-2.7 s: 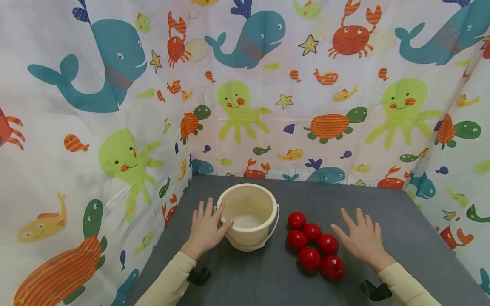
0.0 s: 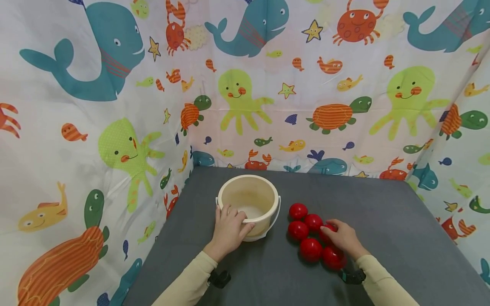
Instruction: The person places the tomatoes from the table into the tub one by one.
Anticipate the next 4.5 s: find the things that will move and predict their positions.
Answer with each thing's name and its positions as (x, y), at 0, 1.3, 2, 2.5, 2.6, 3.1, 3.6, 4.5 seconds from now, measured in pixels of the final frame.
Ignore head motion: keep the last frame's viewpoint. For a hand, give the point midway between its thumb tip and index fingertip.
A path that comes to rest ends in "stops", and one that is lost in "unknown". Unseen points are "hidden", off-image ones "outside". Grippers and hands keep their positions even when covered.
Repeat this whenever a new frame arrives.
red tomato: (328, 231) (271, 179) (244, 195) (244, 200) (243, 200) (244, 204) (243, 205) hidden
right hand: (324, 224) (268, 173) (242, 189) (241, 200) (242, 201) (242, 205) (243, 206) (245, 196)

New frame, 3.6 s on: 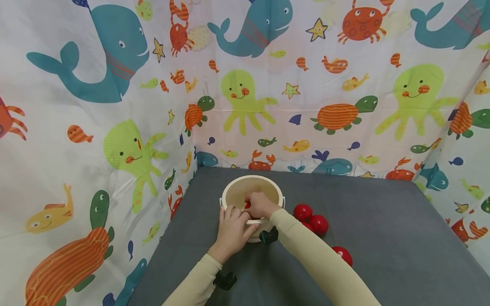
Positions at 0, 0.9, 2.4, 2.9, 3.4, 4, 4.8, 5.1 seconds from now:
red tomato: (342, 256) (342, 256) (342, 256) (342, 256) (342, 256) (339, 257) (340, 252) (341, 242)
right hand: (247, 207) (249, 197) (373, 224) (359, 234) (339, 243) (333, 247) (335, 243) (338, 234)

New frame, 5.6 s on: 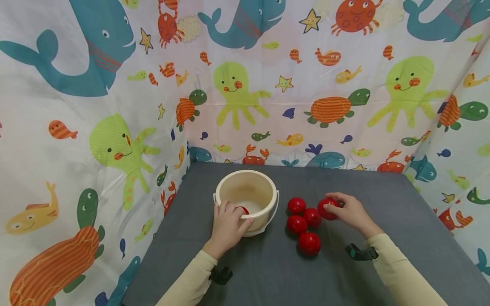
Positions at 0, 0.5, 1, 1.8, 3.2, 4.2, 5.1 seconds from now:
red tomato: (328, 208) (303, 187) (265, 181) (244, 198) (254, 206) stops
right hand: (325, 201) (300, 180) (263, 175) (240, 193) (265, 176) (321, 201) (309, 210)

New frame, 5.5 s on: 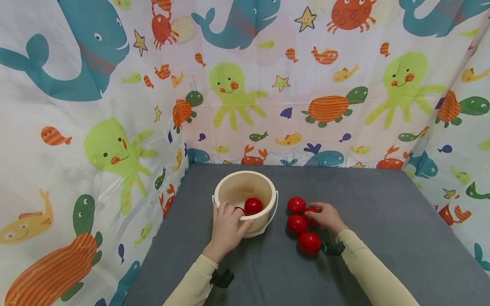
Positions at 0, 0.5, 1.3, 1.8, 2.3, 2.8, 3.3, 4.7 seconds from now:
red tomato: (312, 215) (315, 212) (293, 184) (256, 181) (238, 192) (237, 201) (237, 203) (239, 209)
right hand: (309, 209) (312, 204) (291, 177) (254, 174) (235, 185) (235, 195) (235, 199) (290, 170)

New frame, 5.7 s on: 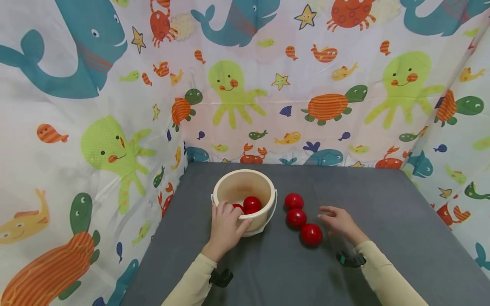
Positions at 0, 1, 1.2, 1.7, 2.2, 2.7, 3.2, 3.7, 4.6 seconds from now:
red tomato: (311, 235) (310, 235) (310, 235) (312, 233) (317, 225) (315, 204) (304, 186) (276, 178) (245, 194)
right hand: (319, 212) (307, 225) (308, 225) (310, 223) (315, 213) (312, 195) (302, 178) (275, 170) (243, 186)

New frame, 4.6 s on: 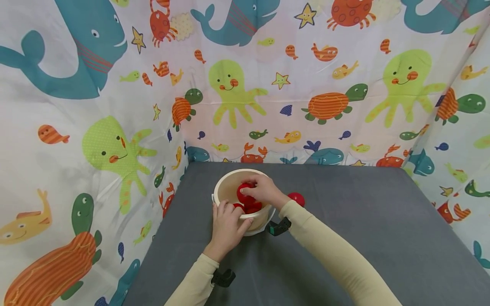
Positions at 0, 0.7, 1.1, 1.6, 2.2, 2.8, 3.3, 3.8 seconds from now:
red tomato: (247, 194) (244, 202) (239, 206) stops
right hand: (244, 186) (241, 195) (241, 195) (257, 177) (305, 165) (312, 187) (304, 202) (301, 206)

